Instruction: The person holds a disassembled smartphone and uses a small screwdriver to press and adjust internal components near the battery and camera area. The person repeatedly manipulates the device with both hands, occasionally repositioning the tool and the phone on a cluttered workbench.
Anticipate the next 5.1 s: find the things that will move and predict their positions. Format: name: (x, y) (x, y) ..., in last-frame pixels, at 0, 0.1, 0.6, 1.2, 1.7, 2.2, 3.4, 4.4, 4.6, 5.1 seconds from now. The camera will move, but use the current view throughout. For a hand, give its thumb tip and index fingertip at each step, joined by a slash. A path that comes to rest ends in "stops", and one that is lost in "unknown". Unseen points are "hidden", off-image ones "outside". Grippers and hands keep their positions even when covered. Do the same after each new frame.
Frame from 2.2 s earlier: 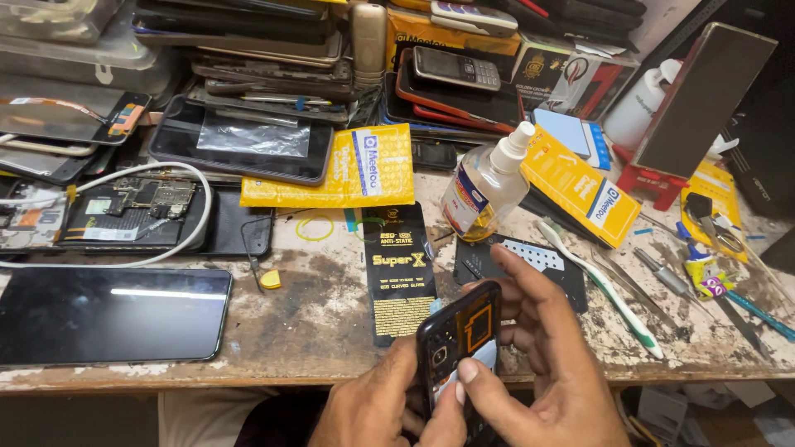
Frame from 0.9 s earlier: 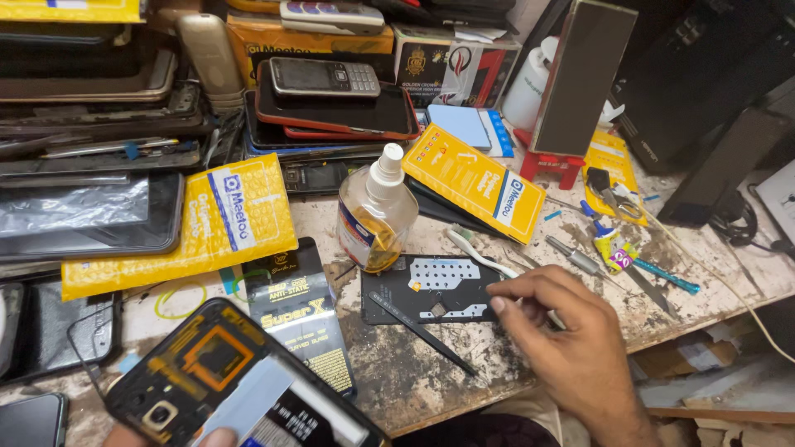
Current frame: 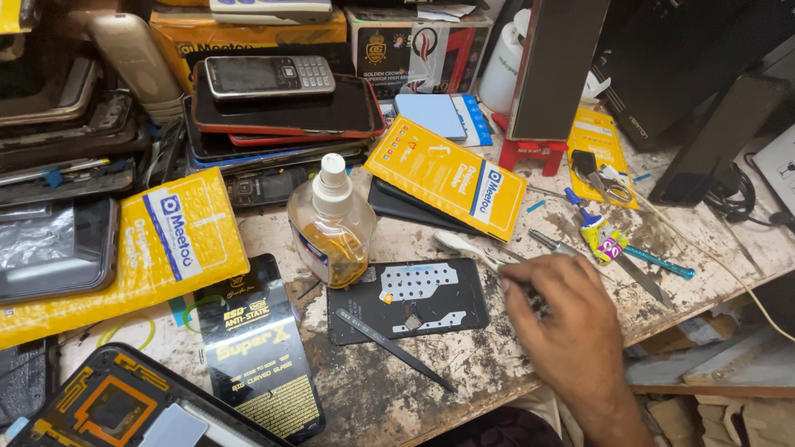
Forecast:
opened smartphone with exposed battery: (219, 427) (217, 427) (209, 427) (229, 412) (216, 427) (220, 434) (264, 441) outside (263, 446) (268, 443)
clear spray bottle with white nozzle: (332, 230) (332, 230) (332, 230) (311, 195) (304, 204) (296, 198) stops
right hand: (506, 287)/(507, 272) (491, 299)/(493, 284) (353, 271)/(401, 146) (334, 227)/(295, 141) (342, 226)/(303, 134) (353, 349)/(355, 331) outside/(219, 438) outside/(250, 427) outside outside

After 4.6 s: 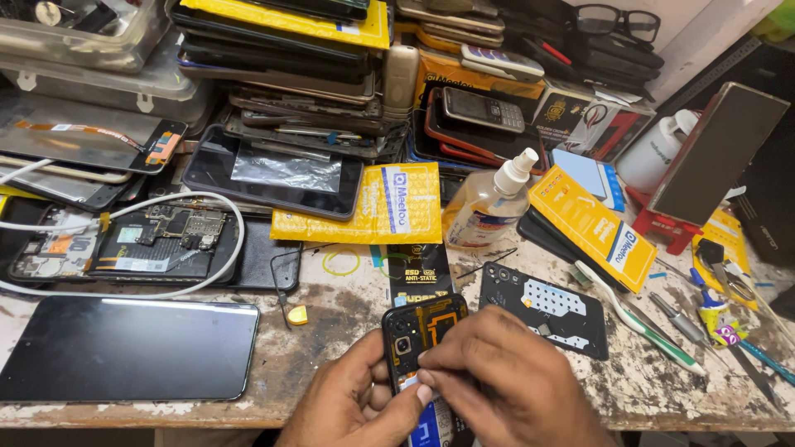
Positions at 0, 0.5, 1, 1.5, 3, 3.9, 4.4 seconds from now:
right hand: (437, 382)/(436, 361) (436, 393)/(430, 365) (440, 386)/(440, 360) (440, 379)/(435, 354) (479, 403)/(447, 370) (467, 386)/(463, 367) (438, 378)/(462, 372)

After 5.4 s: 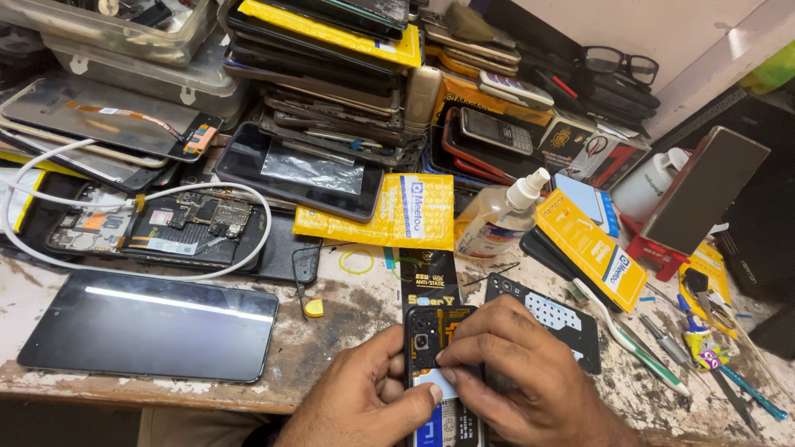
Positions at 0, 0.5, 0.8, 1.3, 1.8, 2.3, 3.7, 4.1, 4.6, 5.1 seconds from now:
left hand: (431, 396)/(446, 346) (430, 395)/(443, 343) (428, 395)/(441, 340) (429, 393)/(441, 339) (421, 386)/(434, 339) (423, 375)/(436, 337) (430, 383)/(437, 332) (427, 387)/(434, 328) (427, 389)/(438, 322) (427, 395)/(438, 336)
right hand: (453, 376)/(449, 356) (455, 377)/(456, 348) (462, 374)/(460, 352) (445, 383)/(448, 363) (450, 373)/(444, 350) (473, 383)/(458, 362) (467, 381)/(470, 366) (471, 345)/(465, 334) (476, 339)/(465, 326) (450, 370)/(459, 352)

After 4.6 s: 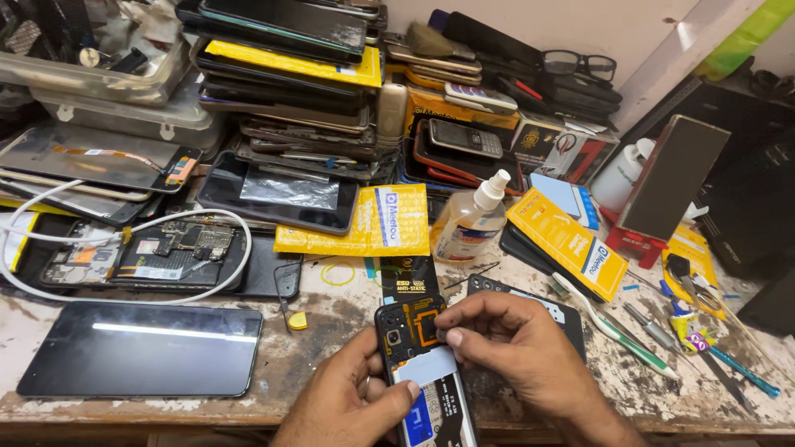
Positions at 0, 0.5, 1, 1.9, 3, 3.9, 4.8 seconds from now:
opened smartphone with exposed battery: (425, 376) (423, 376) (421, 378) (424, 398) (421, 397) (419, 393) (419, 389)
left hand: (410, 390)/(419, 325) (410, 396)/(420, 338) (412, 399)/(420, 340) (410, 411)/(419, 351) (407, 411)/(417, 352) (403, 411)/(418, 346) (399, 408)/(419, 340)
right hand: (454, 337)/(445, 326) (425, 367)/(431, 349) (424, 373)/(426, 354) (423, 375)/(432, 341) (418, 373)/(441, 336) (417, 367)/(428, 350) (419, 369)/(433, 347)

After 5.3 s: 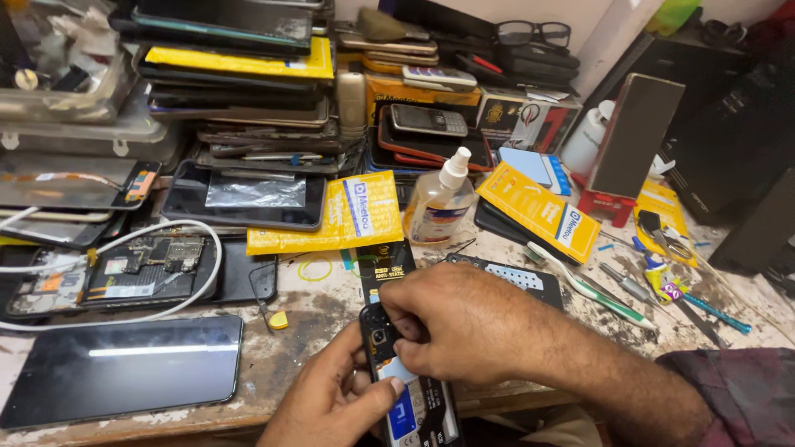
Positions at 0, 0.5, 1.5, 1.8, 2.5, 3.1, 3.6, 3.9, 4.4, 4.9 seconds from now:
opened smartphone with exposed battery: (410, 379) (409, 366) (412, 359) (407, 360) (407, 366) (412, 363) stops
left hand: (393, 385)/(401, 325) (390, 375)/(395, 317) (397, 365)/(402, 321) (395, 366)/(401, 318) (401, 359)/(406, 321) (401, 358)/(408, 322) (404, 359)/(410, 324) (402, 360)/(412, 321) (399, 364)/(413, 321) (402, 367)/(412, 324)
right hand: (409, 353)/(423, 331) (462, 381)/(485, 372) (420, 352)/(418, 329) (411, 353)/(403, 324) (416, 348)/(400, 318) (414, 350)/(402, 321) (414, 346)/(405, 322) (416, 350)/(407, 329) (433, 366)/(403, 337) (415, 354)/(404, 329)

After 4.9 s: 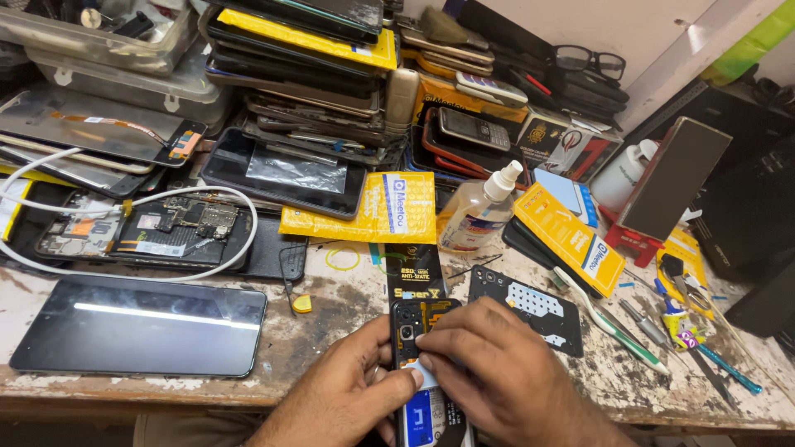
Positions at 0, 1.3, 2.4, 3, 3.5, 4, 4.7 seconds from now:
opened smartphone with exposed battery: (429, 376) (430, 367) (424, 367) (425, 362) (423, 358) (421, 362) (428, 355)
left hand: (415, 379)/(428, 335) (427, 367)/(424, 359) (418, 367)/(419, 362) (408, 359)/(387, 267) (397, 351)/(382, 275) (385, 341)/(378, 276) (412, 369)/(376, 267)
right hand: (433, 369)/(427, 341) (455, 366)/(449, 348) (435, 370)/(443, 351) (448, 348)/(450, 331) (443, 348)/(444, 331) (445, 343)/(443, 331) (425, 350)/(434, 335)

